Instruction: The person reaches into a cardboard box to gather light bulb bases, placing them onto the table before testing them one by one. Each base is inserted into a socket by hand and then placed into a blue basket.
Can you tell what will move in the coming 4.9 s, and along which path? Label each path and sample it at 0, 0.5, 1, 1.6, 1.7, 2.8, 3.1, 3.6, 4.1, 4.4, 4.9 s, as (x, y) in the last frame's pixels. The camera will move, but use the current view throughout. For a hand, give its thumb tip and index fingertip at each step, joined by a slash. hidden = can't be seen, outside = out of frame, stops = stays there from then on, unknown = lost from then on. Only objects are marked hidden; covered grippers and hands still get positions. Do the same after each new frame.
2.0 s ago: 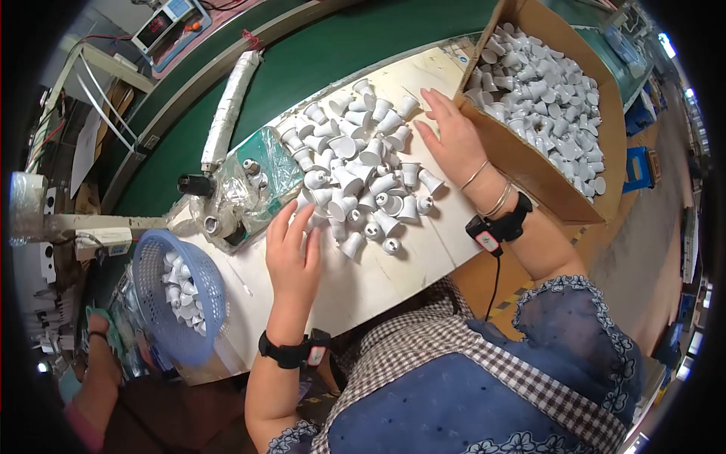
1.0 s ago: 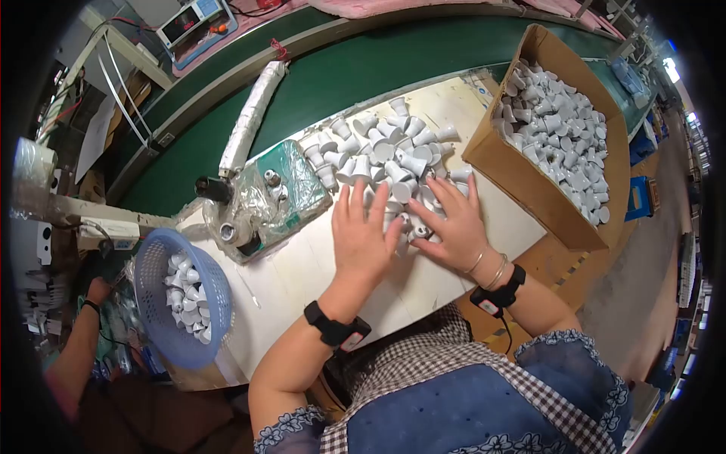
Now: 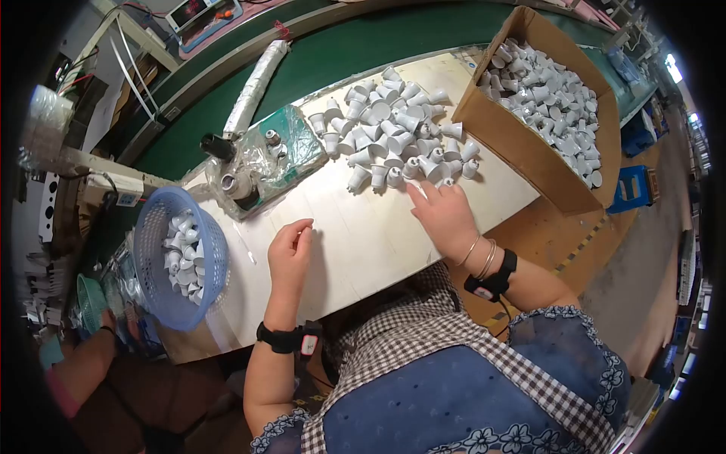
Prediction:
white bulb base: (383, 205) (336, 216) (316, 212) (275, 148) (274, 146) (271, 140) (274, 139) (308, 190) (278, 137) (275, 143) (277, 134)
left hand: (306, 228)/(308, 221) (345, 238)/(328, 215) (317, 219)/(309, 204) (269, 159)/(258, 146) (268, 157)/(258, 144) (270, 153)/(263, 138) (269, 152)/(259, 140) (308, 204)/(306, 188) (281, 274)/(281, 266) stops
right hand: (416, 215)/(412, 187) (344, 202)/(334, 189) (317, 213)/(306, 198) (377, 236)/(370, 228) (376, 236)/(370, 229) (376, 239)/(371, 233) (375, 238)/(364, 217) (312, 203)/(299, 177) (285, 143)/(278, 128) (281, 150)/(278, 133) (265, 150)/(280, 133)

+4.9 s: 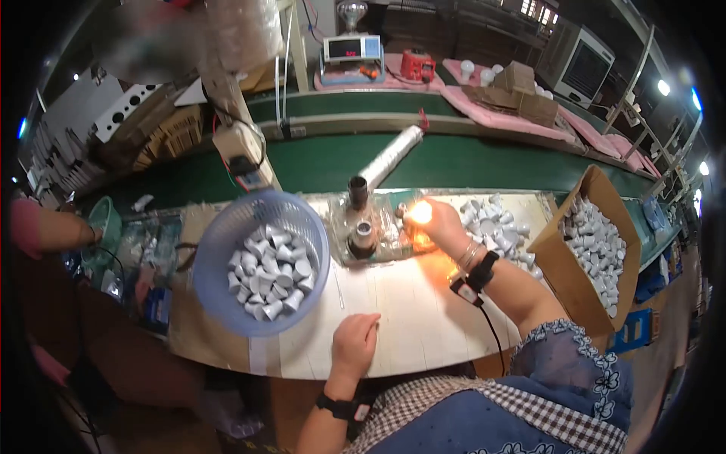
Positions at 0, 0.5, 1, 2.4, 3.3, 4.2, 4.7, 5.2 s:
white bulb base: hidden hidden hidden (437, 221) (415, 214) (416, 214) (420, 212) (422, 212)
right hand: (404, 219)/(416, 212) (408, 214)/(415, 206) (410, 217)/(409, 215) (442, 232)/(433, 221) (413, 224)/(413, 208) (411, 221)/(415, 207) stops

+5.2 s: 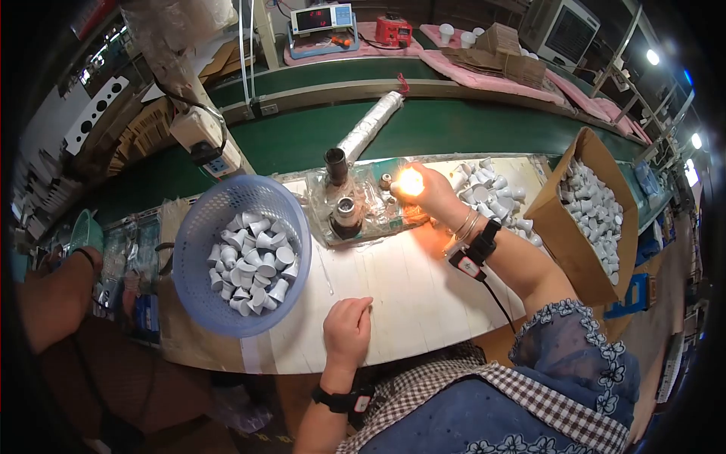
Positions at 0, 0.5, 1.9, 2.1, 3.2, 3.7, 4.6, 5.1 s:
white bulb base: hidden hidden (433, 163) (416, 180) (413, 178) (330, 201) hidden hidden
right hand: (393, 192)/(403, 177) (396, 189)/(402, 176) (426, 174)/(423, 168) (418, 180)/(412, 169) (397, 174)/(408, 185) (334, 182)/(332, 195) (455, 169)/(455, 169) (409, 185)/(407, 172)

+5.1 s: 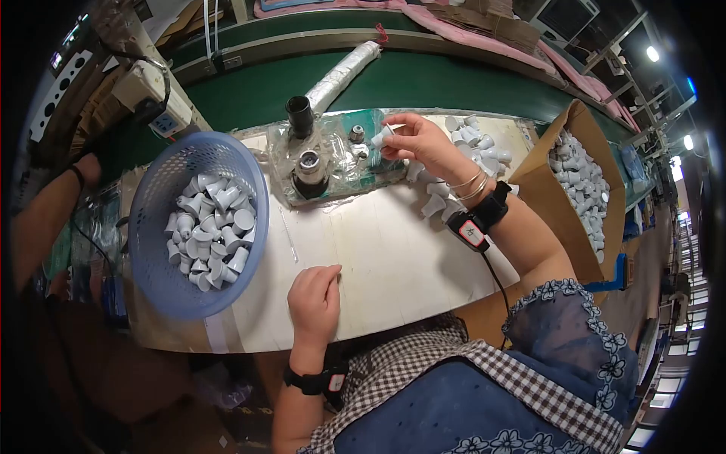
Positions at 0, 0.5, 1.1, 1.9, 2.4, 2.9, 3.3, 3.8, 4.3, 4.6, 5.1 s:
white bulb base: (382, 137) (372, 137) (375, 139) (378, 136) (376, 136) (380, 136) (368, 137) (197, 168) hidden hidden hidden
white bulb base: hidden (428, 135) (428, 135) (428, 135) (428, 135) (428, 135) (428, 135) (426, 134) (424, 133) (407, 123) (376, 137)
right hand: (385, 137)/(382, 124) (367, 144)/(368, 128) (366, 144)/(377, 129) (371, 146)/(379, 127) (368, 144)/(379, 127) (365, 139)/(371, 129) (358, 147)/(365, 131) (382, 114)/(377, 109) (420, 133)/(426, 129) (407, 125)/(398, 111) (371, 149)/(374, 130)

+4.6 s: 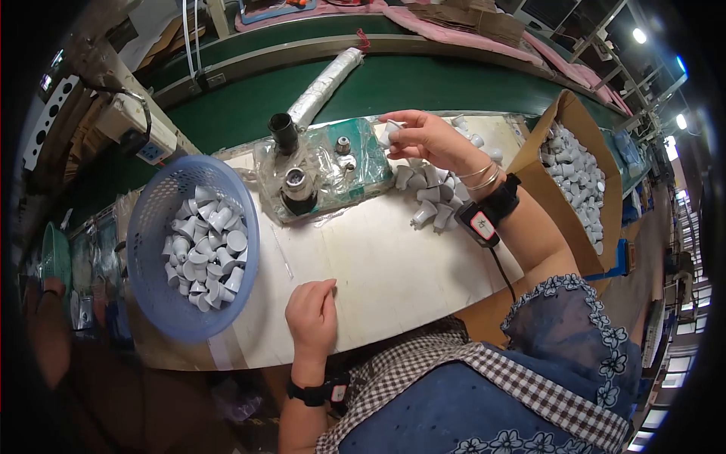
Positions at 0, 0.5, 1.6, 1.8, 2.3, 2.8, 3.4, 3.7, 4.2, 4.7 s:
white bulb base: (390, 133) (362, 148) hidden hidden hidden hidden hidden hidden hidden hidden
white bulb base: hidden hidden hidden hidden (427, 111) (362, 152) (373, 141) (373, 141) (235, 201) hidden
right hand: (391, 134)/(382, 119) (358, 160)/(360, 140) (254, 181)/(254, 151) (377, 117)/(370, 113) (429, 118)/(420, 105) (361, 152)/(365, 145) (354, 149)/(368, 151) (354, 150)/(367, 148) (250, 177)/(252, 169) (451, 122)/(456, 113)

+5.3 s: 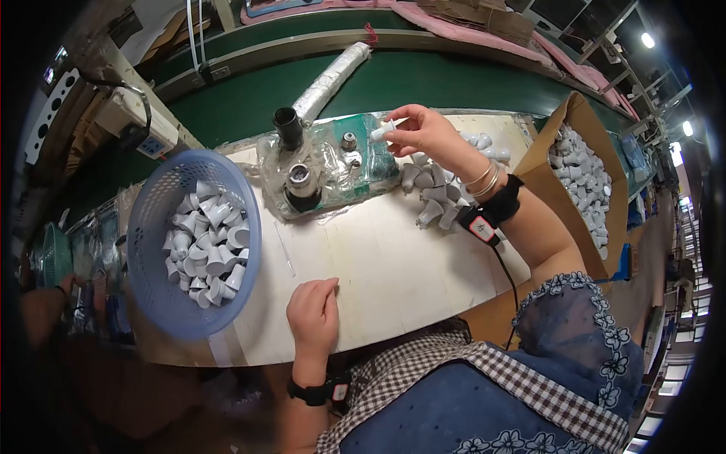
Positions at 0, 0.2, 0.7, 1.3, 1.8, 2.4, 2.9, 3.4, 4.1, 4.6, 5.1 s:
white bulb base: (383, 131) (370, 145) (377, 137) (376, 138) hidden hidden hidden hidden hidden hidden hidden
white bulb base: hidden hidden hidden hidden (497, 142) (467, 134) (409, 138) (366, 151) stops
right hand: (385, 132)/(386, 122) (365, 152)/(375, 139) (359, 150)/(373, 138) (357, 152)/(375, 139) (286, 173)/(285, 164) (472, 140)/(465, 130) (414, 119)/(406, 126) (362, 134)/(371, 146) (356, 132)/(370, 143) (363, 152)/(370, 140) (374, 158)/(362, 153)

